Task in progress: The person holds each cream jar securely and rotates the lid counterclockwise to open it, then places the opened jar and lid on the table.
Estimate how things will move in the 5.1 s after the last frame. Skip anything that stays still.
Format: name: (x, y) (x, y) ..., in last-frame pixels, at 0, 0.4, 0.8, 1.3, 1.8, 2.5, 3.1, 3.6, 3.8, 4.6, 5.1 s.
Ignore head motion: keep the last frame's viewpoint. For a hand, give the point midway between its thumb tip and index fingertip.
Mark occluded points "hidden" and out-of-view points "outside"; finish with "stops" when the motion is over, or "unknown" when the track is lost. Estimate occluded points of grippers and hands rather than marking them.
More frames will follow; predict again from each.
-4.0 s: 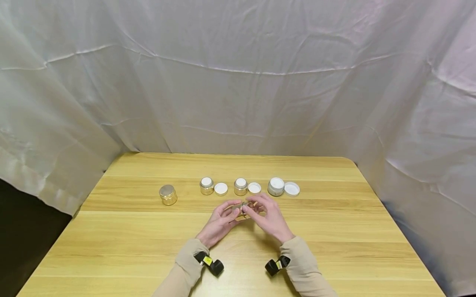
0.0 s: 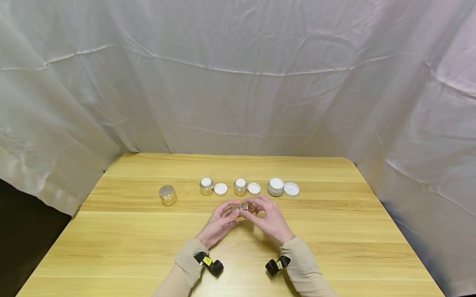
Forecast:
right hand: (243, 208) (244, 206) (245, 206) (245, 204) (244, 207) (244, 207) (243, 206) (244, 209) (244, 210) (250, 209) (255, 208)

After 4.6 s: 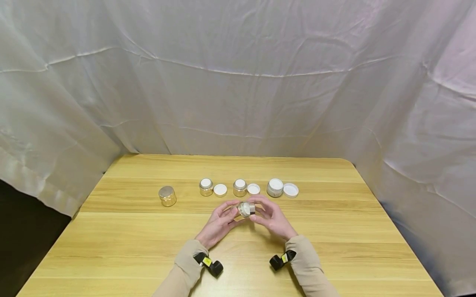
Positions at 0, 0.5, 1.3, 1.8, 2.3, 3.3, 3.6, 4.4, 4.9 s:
right hand: (250, 210) (254, 208) (256, 207) (256, 205) (257, 205) (256, 205) (256, 205) (262, 197) (264, 197)

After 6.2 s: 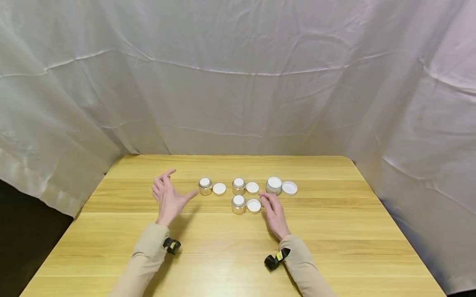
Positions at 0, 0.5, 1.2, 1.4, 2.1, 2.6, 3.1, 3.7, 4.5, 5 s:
larger gold-tinted cream jar: (167, 198) (167, 198) (168, 198) (168, 198) (167, 197) (169, 194) (181, 189) (212, 197) (237, 215) (238, 218)
larger shiny gold lid: (166, 191) (166, 191) (166, 191) (166, 191) (165, 190) (166, 187) (178, 182) (212, 189) (242, 209) (244, 213)
left hand: (187, 181) (172, 187) (169, 193) (168, 193) (171, 196) (173, 190) (186, 187) (215, 192) (237, 210) (241, 211)

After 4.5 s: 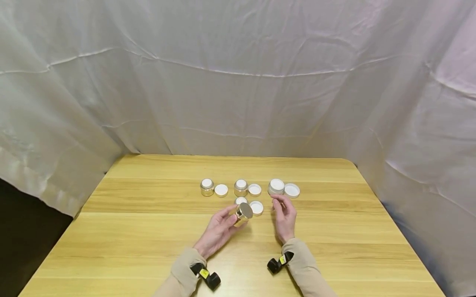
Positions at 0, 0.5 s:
right hand: (275, 198) (261, 205)

